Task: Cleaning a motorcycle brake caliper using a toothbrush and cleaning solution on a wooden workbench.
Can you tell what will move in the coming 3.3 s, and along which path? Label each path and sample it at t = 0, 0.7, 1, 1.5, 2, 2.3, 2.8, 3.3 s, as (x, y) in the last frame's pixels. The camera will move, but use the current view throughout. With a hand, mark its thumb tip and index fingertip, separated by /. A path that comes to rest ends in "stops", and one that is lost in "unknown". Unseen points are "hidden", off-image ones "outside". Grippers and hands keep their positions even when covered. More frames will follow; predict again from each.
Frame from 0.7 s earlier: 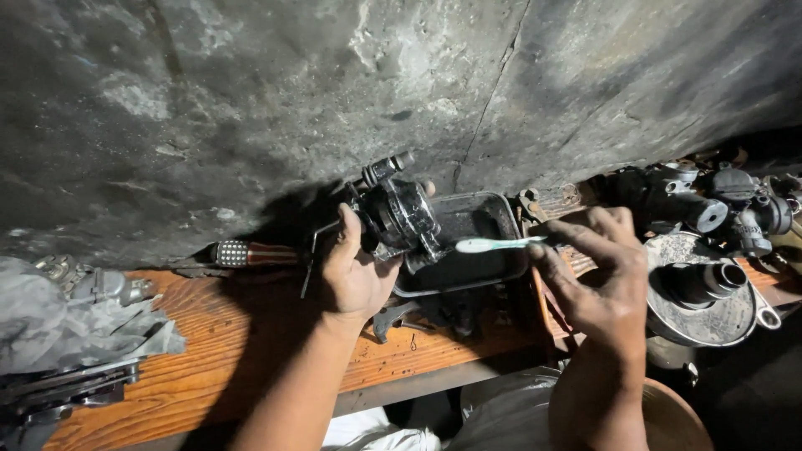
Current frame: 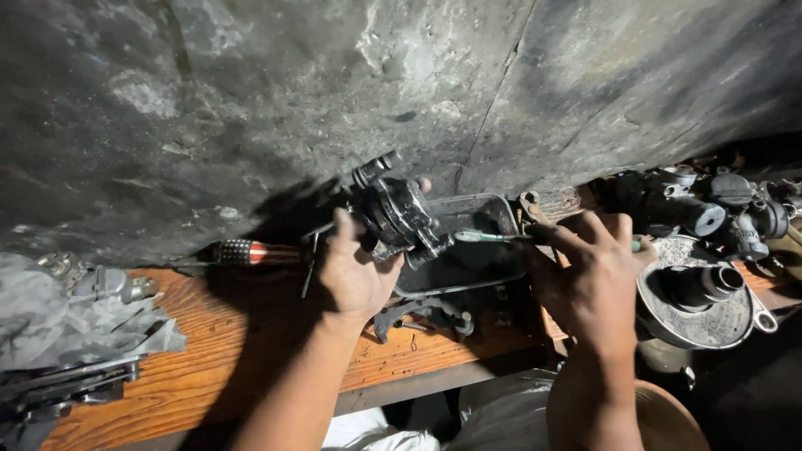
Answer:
black motorcycle brake caliper: (393, 212) (410, 224) (422, 233) (422, 231) (421, 236) (423, 242) (422, 238) (410, 225)
white and green toothbrush: (504, 238) (540, 220) (467, 259) (465, 251) (483, 248) (516, 216) (510, 210) (506, 226)
left hand: (340, 202)/(387, 171) (395, 239)/(404, 188) (384, 241)/(381, 234) (386, 226)/(396, 218) (407, 244)/(410, 218) (401, 251)/(413, 214) (397, 241)/(407, 212) (387, 218)/(399, 192)
right hand: (531, 258)/(533, 240) (561, 237)/(575, 213) (494, 261)/(497, 244) (495, 253)/(499, 235) (513, 251)/(519, 238) (539, 229)/(543, 218) (537, 224)/(545, 211) (537, 238)/(547, 222)

